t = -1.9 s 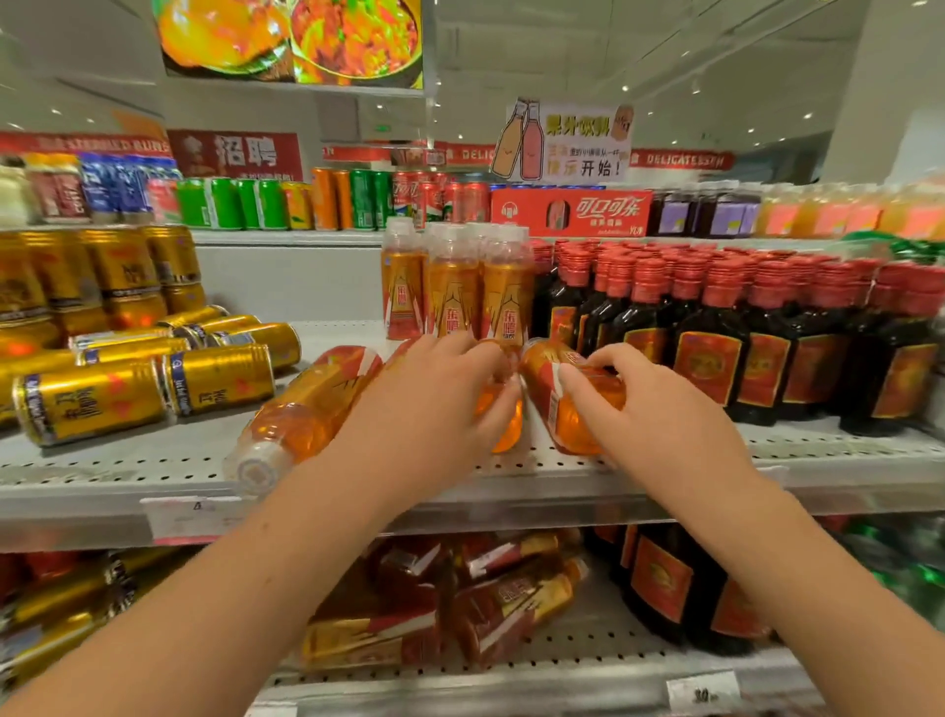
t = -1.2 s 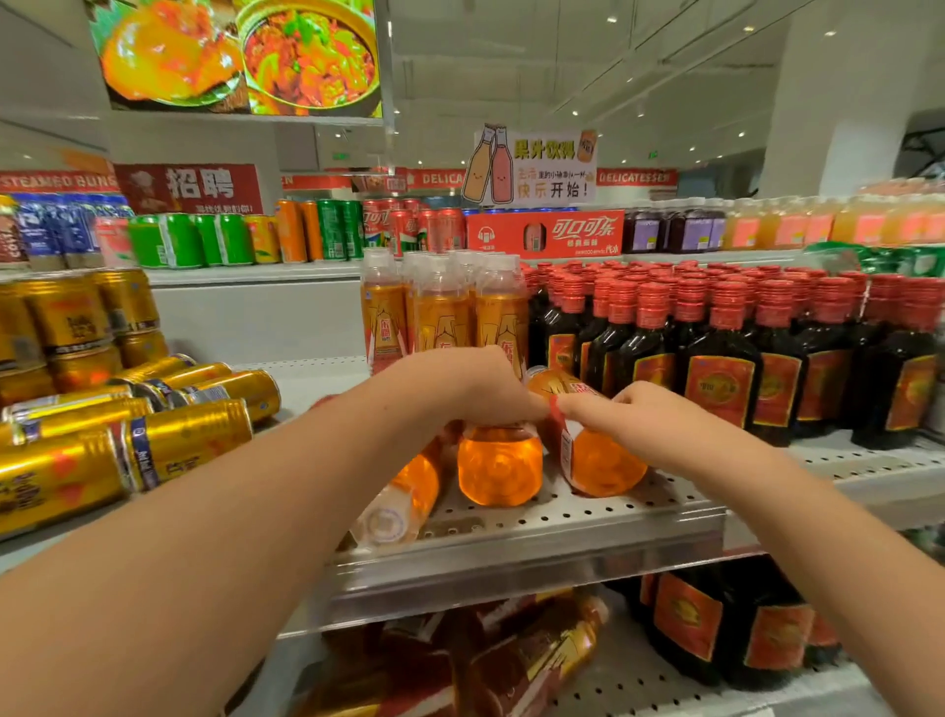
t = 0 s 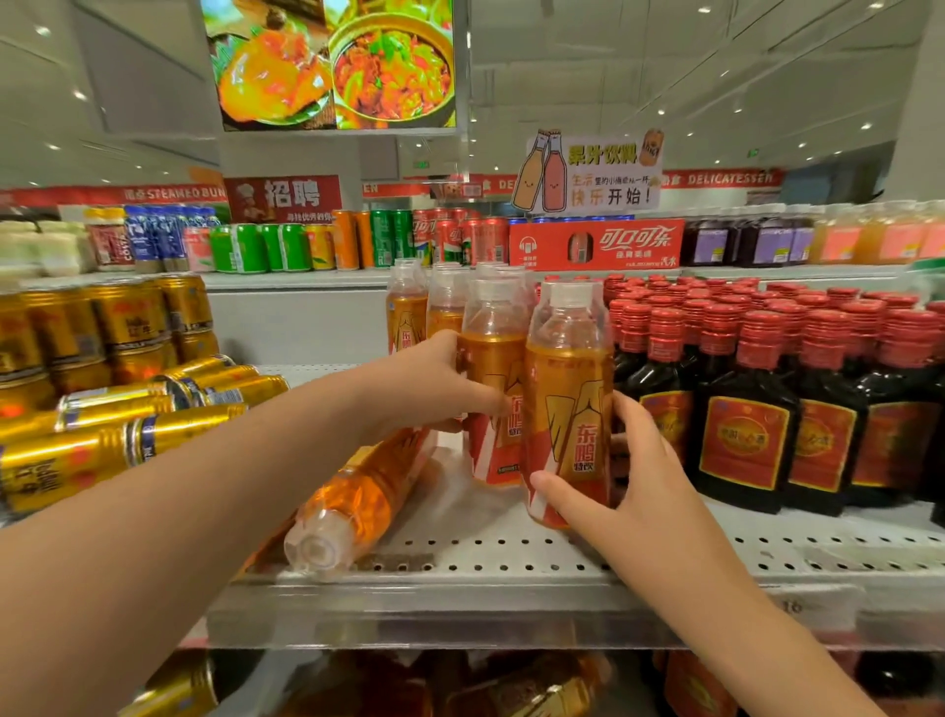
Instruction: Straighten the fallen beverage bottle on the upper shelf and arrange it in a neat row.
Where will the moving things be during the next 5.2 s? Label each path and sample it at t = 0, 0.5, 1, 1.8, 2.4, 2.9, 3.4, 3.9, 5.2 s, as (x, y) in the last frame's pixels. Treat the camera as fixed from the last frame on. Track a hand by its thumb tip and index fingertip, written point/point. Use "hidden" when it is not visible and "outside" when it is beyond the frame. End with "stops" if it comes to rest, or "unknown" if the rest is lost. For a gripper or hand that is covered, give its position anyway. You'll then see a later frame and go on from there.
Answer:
orange energy drink bottle: (569, 407) (560, 404) (557, 397) (557, 397) (557, 397) (557, 397) (557, 397) (500, 398) (492, 397)
orange energy drink bottle: (496, 381) (510, 372) (498, 359) (498, 359) (498, 359) (498, 359) (498, 359) hidden hidden
orange energy drink bottle: (365, 492) (365, 492) (365, 492) (359, 466) (417, 397) (435, 399) (447, 400) (428, 395) (438, 390)
orange energy drink bottle: (295, 433) (295, 433) (295, 433) (248, 435) (361, 374) (406, 369) stops
left hand: (515, 404)/(493, 355) (516, 400)/(511, 352) (310, 375)/(312, 368) (193, 447)/(211, 396) (370, 293)/(362, 291) (413, 393)/(402, 358) (398, 385)/(391, 361) (406, 452)/(399, 375) (418, 465)/(415, 416)
right hand: (531, 474)/(597, 379) (523, 472)/(585, 392) (403, 540)/(376, 453) (344, 510)/(338, 416) (356, 389)/(436, 344) (383, 462)/(453, 386) (538, 477)/(590, 411) (466, 463)/(524, 420) (471, 470)/(536, 399)

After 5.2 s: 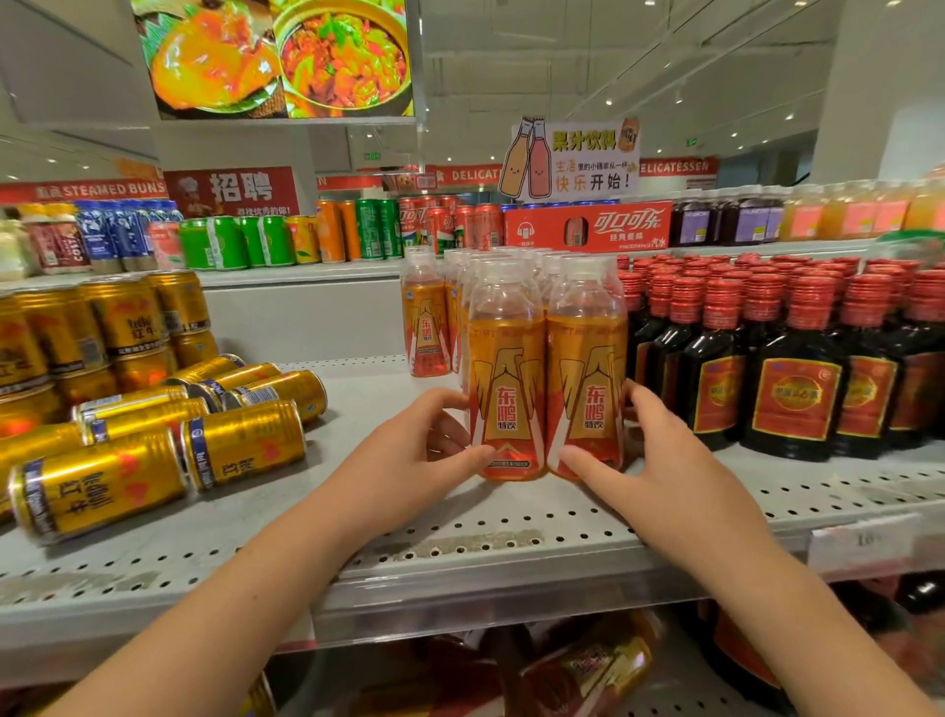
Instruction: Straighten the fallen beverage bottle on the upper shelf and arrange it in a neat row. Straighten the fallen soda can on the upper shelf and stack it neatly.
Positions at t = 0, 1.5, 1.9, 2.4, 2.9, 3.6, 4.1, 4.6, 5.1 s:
gold Red Bull can: (100, 485) (119, 471) (132, 479) (105, 426) (304, 325) (359, 326) (368, 321) stops
gold Red Bull can: (244, 444) (244, 442) (268, 442) (284, 401) (330, 445) (368, 420) (381, 404) stops
left hand: (498, 445)/(479, 398) (115, 496)/(109, 421) (110, 532)/(116, 450) (110, 461)/(114, 399) (303, 323)/(294, 315) (354, 340)/(351, 325) (297, 373)/(273, 325) outside outside
right hand: (561, 444)/(604, 372) (195, 501)/(221, 385) (228, 483)/(271, 410) (236, 411)/(268, 334) (271, 449)/(330, 345) (341, 413)/(363, 362) (270, 416)/(322, 329) outside/(41, 432) outside

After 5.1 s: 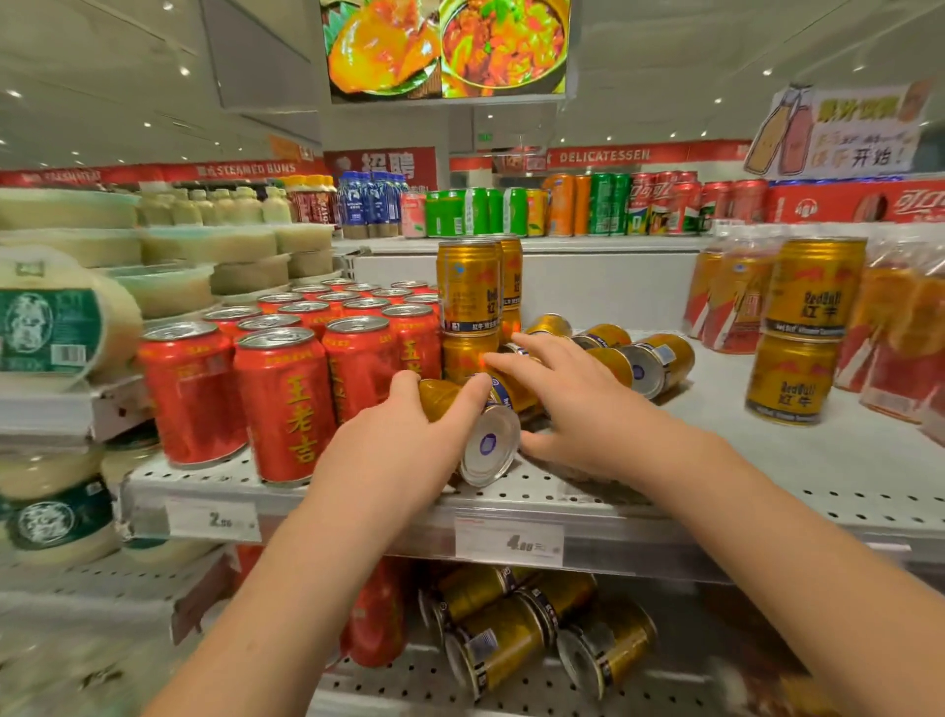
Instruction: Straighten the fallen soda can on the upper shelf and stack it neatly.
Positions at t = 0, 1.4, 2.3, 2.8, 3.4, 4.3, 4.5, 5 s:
gold Red Bull can: (467, 429) (608, 368) (717, 327) (812, 302) (856, 302) stops
gold Red Bull can: (512, 392) (799, 404) (801, 400) (790, 413) (828, 407) stops
gold Red Bull can: (608, 367) (608, 367) (608, 367) (608, 367) (608, 367) (565, 380) (567, 383) (563, 346)
left hand: (487, 374)/(428, 380) (683, 388)/(616, 339) (790, 350)/(720, 302) (867, 320)/(803, 272) (676, 335)/(653, 310) (601, 395)/(554, 371) (596, 403)/(552, 368) (589, 357)/(553, 318)
right hand: (504, 433)/(485, 345) (799, 425)/(780, 358) (799, 400)/(798, 302) (803, 417)/(791, 372) (886, 401)/(923, 324) (639, 325)/(702, 341) (621, 332)/(645, 358) (630, 397)/(662, 345)

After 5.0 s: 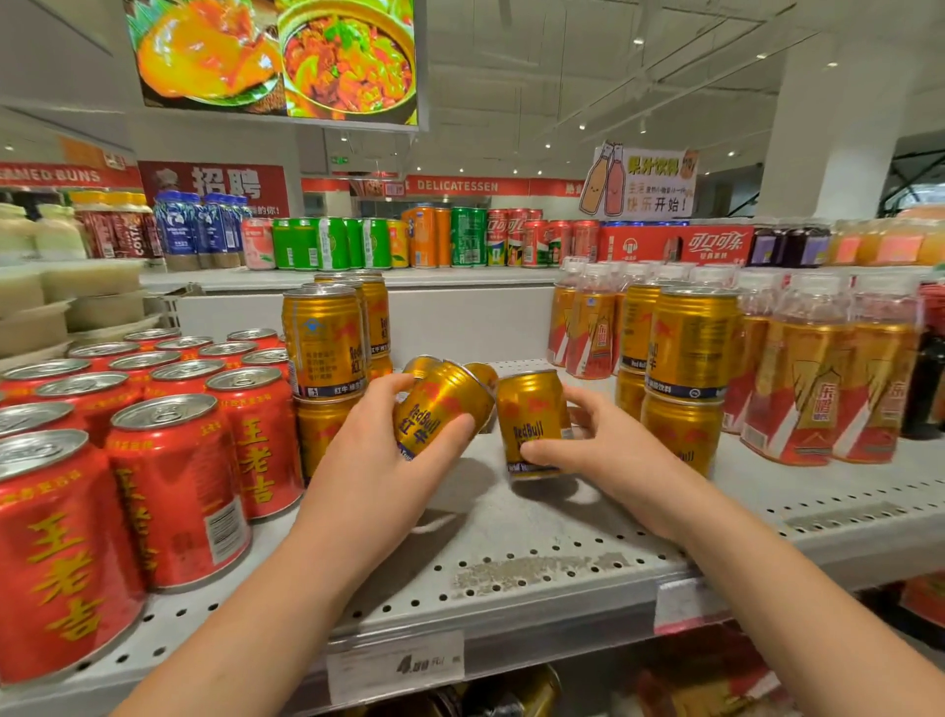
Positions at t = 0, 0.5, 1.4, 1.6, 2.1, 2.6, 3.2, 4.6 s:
gold Red Bull can: (442, 409) (513, 332) (554, 340) (567, 336) (605, 328) stops
gold Red Bull can: (533, 424) (536, 447) (548, 442) (560, 430) (602, 411) (602, 396) stops
gold Red Bull can: (422, 412) (422, 412) (422, 412) (422, 412) (422, 412) (440, 409) (459, 411) (437, 423)
gold Red Bull can: (480, 381) (480, 381) (480, 381) (480, 381) (480, 381) (486, 393) (468, 398) (534, 430)
left hand: (471, 420)/(428, 374) (527, 321)/(499, 301) (583, 419)/(550, 375) (597, 406)/(552, 372) (643, 389)/(597, 359) (460, 447)/(427, 398) (449, 468)/(445, 419) (451, 428)/(408, 406)
right hand: (515, 452)/(538, 389) (524, 486)/(530, 415) (566, 462)/(605, 396) (586, 458)/(612, 394) (659, 456)/(649, 391) (538, 411)/(518, 375) (490, 370)/(483, 351) (520, 450)/(548, 383)

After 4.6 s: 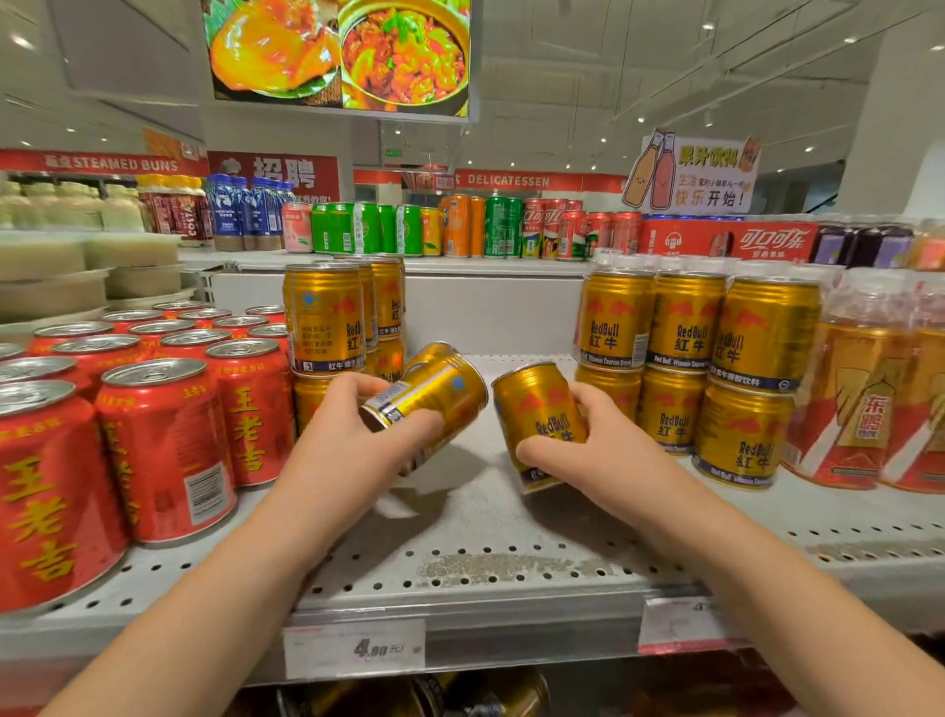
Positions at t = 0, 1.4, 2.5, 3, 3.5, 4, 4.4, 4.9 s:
gold Red Bull can: (425, 407) (551, 335) (566, 330) stops
gold Red Bull can: (539, 424) (526, 446) (554, 437) stops
gold Red Bull can: (431, 356) hidden (460, 384) (461, 379) (473, 374) (475, 387) (467, 379) (461, 380)
left hand: (440, 413)/(400, 388) (556, 356)/(546, 318) (487, 400)/(437, 371) (488, 362)/(445, 347) (499, 368)/(442, 336) (497, 393)/(463, 352) (482, 365)/(449, 324) (474, 366)/(460, 334)
right hand: (511, 442)/(550, 374) (526, 473)/(546, 399) (534, 455)/(565, 407) (536, 453)/(560, 404) (538, 455)/(557, 411) (535, 456)/(559, 414) (534, 453)/(560, 416) (535, 456)/(555, 410)

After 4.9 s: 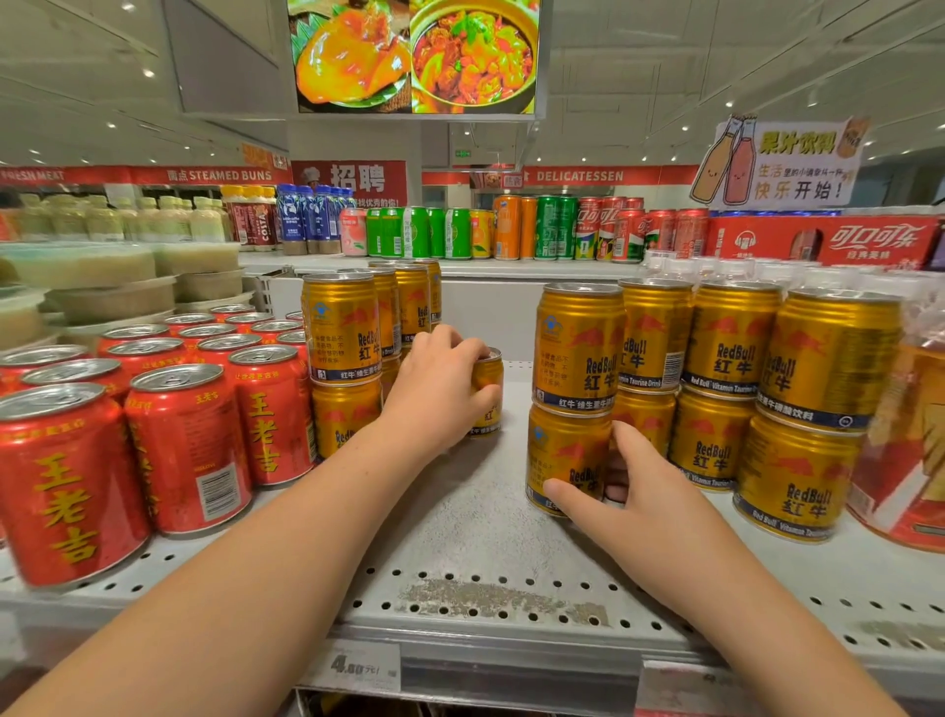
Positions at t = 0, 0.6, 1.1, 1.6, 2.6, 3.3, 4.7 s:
gold Red Bull can: (656, 336) (656, 336) (656, 336) (656, 336) (641, 334) (578, 336) (515, 372)
gold Red Bull can: (645, 417) (645, 417) (645, 417) (645, 417) (639, 430) (581, 436) (496, 436)
gold Red Bull can: (577, 347) (528, 343) (456, 333) (437, 332) (401, 312) stops
gold Red Bull can: (567, 461) (522, 452) (459, 434) (437, 426) (422, 447) stops
left hand: (496, 377)/(485, 342) (443, 399)/(457, 365) (412, 309)/(413, 284) (427, 294)/(409, 278) (690, 410)/(625, 340) (638, 322)/(543, 242) (597, 284)/(583, 256)
right hand: (541, 481)/(568, 431) (493, 476)/(533, 430) (420, 453)/(464, 412) (392, 443)/(423, 401) (645, 492)/(629, 473) (580, 458)/(599, 405) (536, 467)/(558, 413)

